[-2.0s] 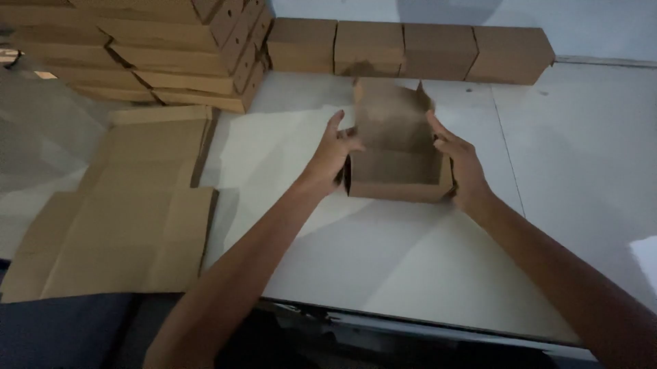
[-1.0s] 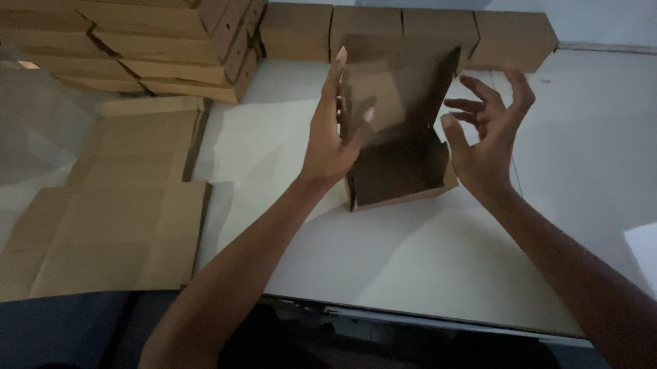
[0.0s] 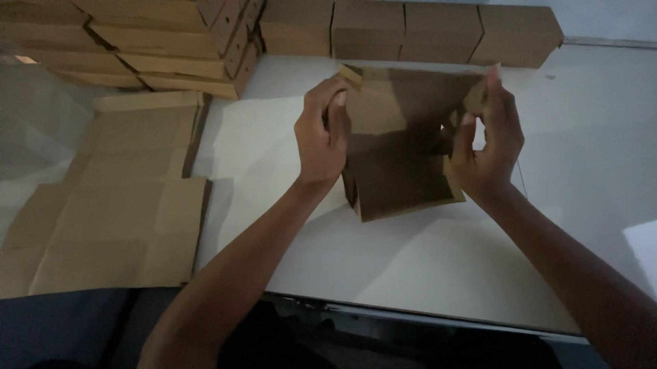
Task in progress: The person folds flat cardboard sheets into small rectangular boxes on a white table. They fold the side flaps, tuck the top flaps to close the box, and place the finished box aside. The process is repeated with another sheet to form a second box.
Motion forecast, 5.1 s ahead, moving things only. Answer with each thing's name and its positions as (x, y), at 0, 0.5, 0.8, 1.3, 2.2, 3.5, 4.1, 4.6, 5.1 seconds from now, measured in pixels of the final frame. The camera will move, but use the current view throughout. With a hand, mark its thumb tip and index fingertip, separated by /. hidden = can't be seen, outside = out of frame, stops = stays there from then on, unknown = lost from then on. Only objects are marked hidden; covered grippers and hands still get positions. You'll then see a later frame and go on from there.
small brown cardboard box: (406, 144) (408, 148) (406, 153) (416, 158) (406, 144) (411, 139) (414, 139) (397, 134) (390, 133)
left hand: (338, 97)/(343, 82) (355, 111)/(361, 81) (348, 107)/(358, 78) (357, 110)/(358, 83) (345, 103)/(350, 86) (360, 129)/(374, 97) (382, 120)/(376, 87) (349, 122)/(366, 96) (355, 118)/(358, 92)
right hand: (474, 113)/(495, 71) (463, 107)/(457, 105) (492, 106)/(475, 83) (444, 178)/(451, 115) (441, 141)/(458, 85) (455, 116)/(444, 109) (467, 124)/(454, 110) (448, 129)/(445, 97) (436, 143)/(438, 104)

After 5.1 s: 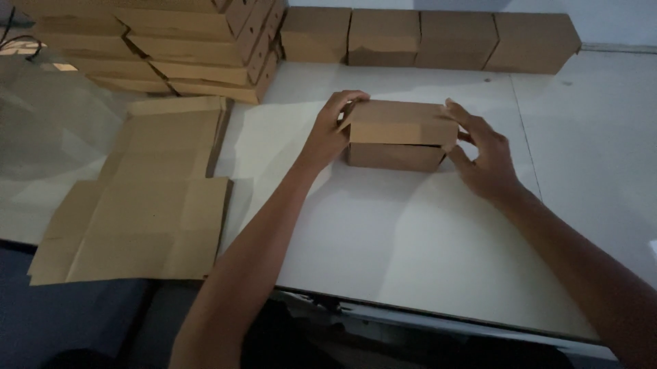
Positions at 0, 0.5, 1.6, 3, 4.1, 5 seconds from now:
small brown cardboard box: (400, 133) (397, 134) (410, 121) (408, 114) (420, 113) (420, 110)
left hand: (366, 118)/(370, 93) (358, 124)/(372, 98) (379, 139)/(388, 106) (346, 125)/(359, 117) (376, 127)/(375, 109) (376, 123)/(376, 109)
right hand: (445, 143)/(447, 105) (457, 161)/(450, 120) (451, 150)/(458, 113) (455, 147)/(458, 107) (454, 145)/(452, 114) (453, 124)/(455, 111)

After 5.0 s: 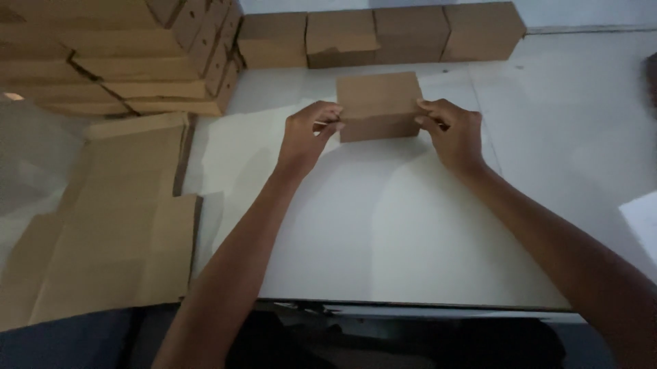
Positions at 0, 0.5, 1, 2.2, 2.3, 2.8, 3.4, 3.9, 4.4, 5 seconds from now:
small brown cardboard box: (379, 106) (468, 84) (588, 52) (557, 24) (575, 25) stops
flat die-cut cardboard sheet: (111, 218) (111, 218) (111, 218) (111, 218) (111, 218) (111, 218) (122, 210) (154, 208) (327, 187) (392, 186)
left hand: (343, 122)/(341, 109) (344, 127)/(344, 125) (343, 132)/(345, 131) (340, 130)/(343, 131) (343, 128)/(345, 130) (328, 133)/(339, 131) (181, 292)/(174, 241) (152, 265)/(161, 259) (396, 240)/(411, 230) (347, 251)/(358, 247)
right hand: (416, 116)/(417, 103) (520, 90)/(514, 96) (640, 57)/(648, 68) (607, 25)/(607, 23) (621, 16)/(633, 20) (577, 93)/(574, 92) (537, 133)/(529, 126) (543, 136)/(538, 130) (548, 132)/(542, 122) (535, 133)/(533, 118)

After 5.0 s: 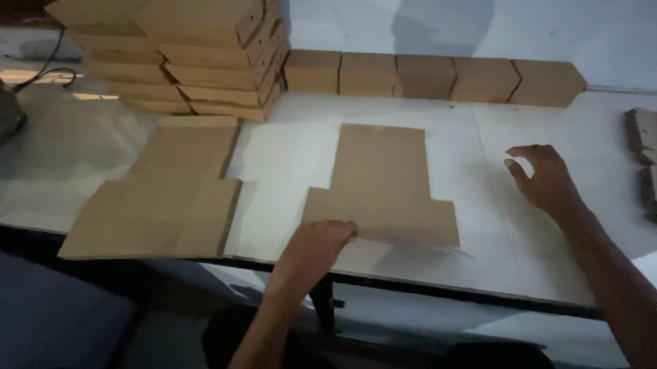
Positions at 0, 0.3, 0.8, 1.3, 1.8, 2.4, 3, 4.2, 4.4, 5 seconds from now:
flat die-cut cardboard sheet: (383, 190) (376, 182) (367, 172) (360, 175) (369, 184) (379, 186) (372, 184) (379, 194) (384, 190) (382, 187)
left hand: (340, 239)/(350, 237) (366, 214)/(349, 199) (368, 210)/(369, 185) (348, 224)/(344, 189) (347, 244)/(347, 201) (322, 219)/(335, 209) (332, 202)/(315, 164) (390, 228)/(377, 197) (394, 224)/(381, 192) (372, 201)/(368, 169)
right hand: (509, 163)/(509, 152) (450, 201)/(441, 175) (376, 206)/(363, 177) (388, 202)/(384, 177) (367, 250)/(355, 213) (388, 222)/(386, 213) (398, 191)/(392, 172) (370, 219)/(366, 188) (379, 213)/(376, 183) (393, 205)/(391, 175)

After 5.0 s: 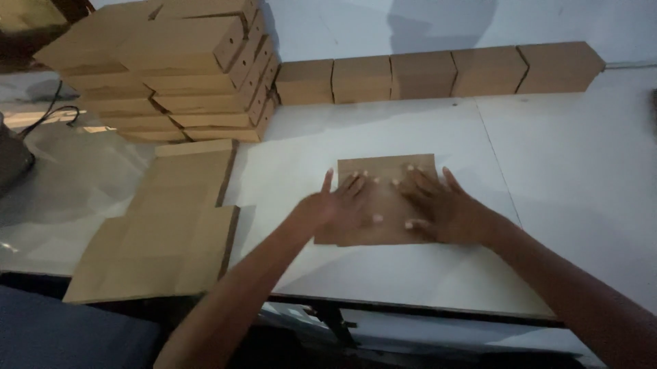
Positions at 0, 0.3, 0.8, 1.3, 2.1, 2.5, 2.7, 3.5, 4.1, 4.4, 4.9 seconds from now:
flat die-cut cardboard sheet: (388, 202) (386, 203) (384, 203) (378, 210) (382, 218) (384, 219) (385, 219) (389, 222) (381, 224) (376, 223) (381, 223)
left hand: (378, 219)/(372, 184) (379, 183)/(382, 155) (339, 161)/(337, 156) (335, 153)/(330, 153) (341, 155)/(344, 146) (351, 160)/(354, 148) (348, 162)/(354, 147) (338, 150)/(330, 147) (323, 125)/(342, 143) (359, 186)/(365, 169) (377, 188)/(386, 167)
right hand: (398, 227)/(395, 192) (402, 246)/(393, 196) (404, 251)/(422, 244) (389, 259)/(414, 252) (390, 279)/(364, 249) (349, 166)/(346, 137) (348, 163)/(348, 140) (383, 151)/(385, 134) (393, 171)/(397, 172) (391, 186)/(383, 189) (359, 179)/(358, 152)

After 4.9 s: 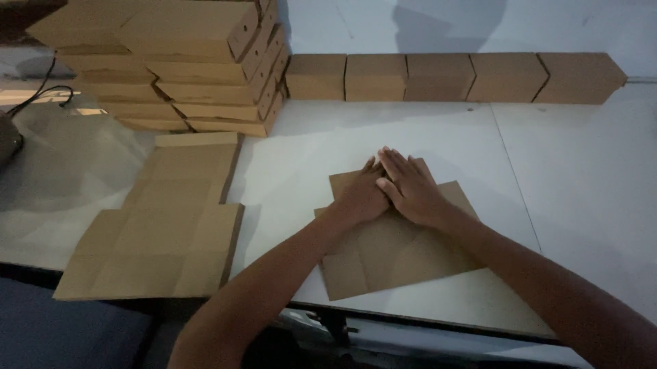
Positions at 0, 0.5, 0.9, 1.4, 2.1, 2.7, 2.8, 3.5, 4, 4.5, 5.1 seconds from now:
left hand: (397, 191)/(405, 169) (374, 185)/(374, 161) (346, 175)/(342, 157) (354, 173)/(359, 151) (343, 149)/(348, 135) (351, 164)/(353, 150) (339, 184)/(337, 161) (304, 306)/(311, 275) (372, 310)/(369, 276) (383, 294)/(371, 253) (382, 323)/(372, 279)
right hand: (377, 181)/(377, 151) (384, 186)/(388, 157) (396, 203)/(403, 157) (413, 164)/(411, 155) (405, 164)/(410, 137) (378, 193)/(375, 166) stops

